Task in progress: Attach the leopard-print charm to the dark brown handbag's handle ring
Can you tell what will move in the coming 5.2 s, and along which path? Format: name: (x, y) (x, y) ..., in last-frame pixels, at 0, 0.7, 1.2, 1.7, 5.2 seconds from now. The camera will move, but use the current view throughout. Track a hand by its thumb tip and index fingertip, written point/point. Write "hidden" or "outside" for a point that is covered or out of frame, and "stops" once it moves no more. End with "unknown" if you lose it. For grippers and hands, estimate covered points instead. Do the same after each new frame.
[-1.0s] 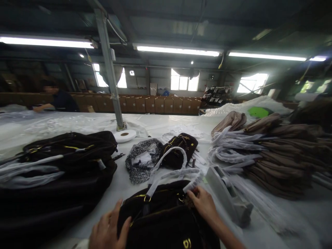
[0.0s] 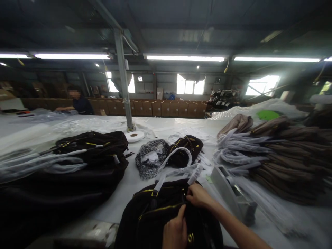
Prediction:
large dark brown handbag: (167, 216) (168, 226) (168, 217) (168, 210) hidden
left hand: (181, 219)/(184, 206) (185, 221)/(181, 200) unknown

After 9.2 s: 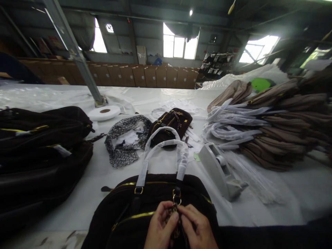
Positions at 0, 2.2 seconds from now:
leopard-print charm: (175, 225) (183, 215)
right hand: (181, 214)/(173, 207) (252, 172)/(250, 176)

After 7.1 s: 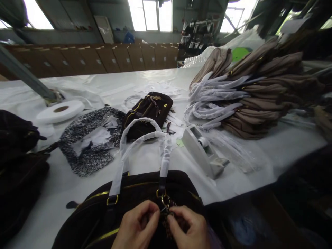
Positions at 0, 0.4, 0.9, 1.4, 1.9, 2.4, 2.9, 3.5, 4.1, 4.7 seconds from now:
leopard-print charm: (167, 223) (166, 221) (164, 222) (161, 223) (160, 223) (160, 222) (162, 219) (164, 218) (164, 229) (162, 229)
left hand: (160, 210)/(159, 221) (159, 211)/(156, 224) (160, 210)/(159, 224) (157, 214)/(154, 225) (153, 215)/(151, 220) (157, 212)/(156, 219) (162, 208)/(160, 218) (164, 204)/(162, 216) (168, 209)/(166, 215) (159, 208)/(161, 213)
right hand: (170, 216)/(166, 215) (172, 218)/(165, 214) (171, 220)/(164, 215) (169, 220)/(163, 216) (165, 223)/(160, 218) (161, 227)/(159, 217) (167, 226)/(160, 218) (163, 208)/(162, 209) (171, 209)/(168, 217) (167, 204)/(167, 213)

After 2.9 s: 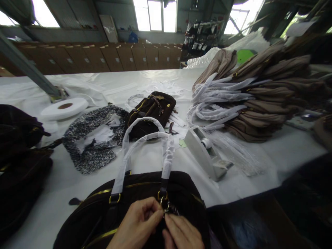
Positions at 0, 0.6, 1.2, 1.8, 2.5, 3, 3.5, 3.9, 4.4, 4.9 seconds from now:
leopard-print charm: (165, 221) (166, 219) (167, 231) (164, 231) (166, 230) (162, 227) (163, 221) (172, 214) (166, 215) (164, 213)
left hand: (165, 209)/(162, 219) (167, 205)/(164, 217) (171, 211)/(168, 216) (161, 209)/(163, 214) (165, 210)/(166, 220) (164, 206)/(165, 210) (160, 207)/(161, 217) (168, 204)/(173, 210) (164, 202)/(168, 211) (162, 197)/(167, 197)
right hand: (170, 228)/(163, 219) (166, 209)/(165, 210) (174, 210)/(171, 218) (170, 205)/(169, 214) (175, 207)/(172, 213) (174, 211)/(169, 208) (171, 210)/(166, 207) (174, 203)/(171, 197) (168, 201)/(171, 204) (171, 198)/(173, 206)

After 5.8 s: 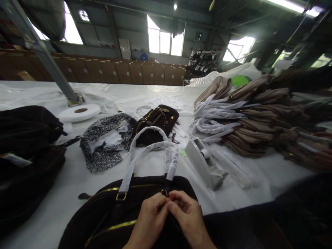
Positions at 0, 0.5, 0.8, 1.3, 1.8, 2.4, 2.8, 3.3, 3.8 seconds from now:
left hand: (171, 202)/(176, 209) (158, 192)/(159, 187) (162, 195)/(165, 191) (164, 195)/(163, 200) (160, 198)/(163, 206) (170, 196)/(168, 204) (169, 192)/(166, 200) (169, 195)/(171, 199) (165, 195)/(165, 201)
right hand: (170, 202)/(167, 198) (176, 194)/(173, 195) (177, 199)/(175, 200) (176, 197)/(175, 197) (178, 191)/(178, 197) (173, 190)/(171, 195) (176, 189)/(173, 195) (178, 196)/(174, 201) (174, 192)/(172, 200)

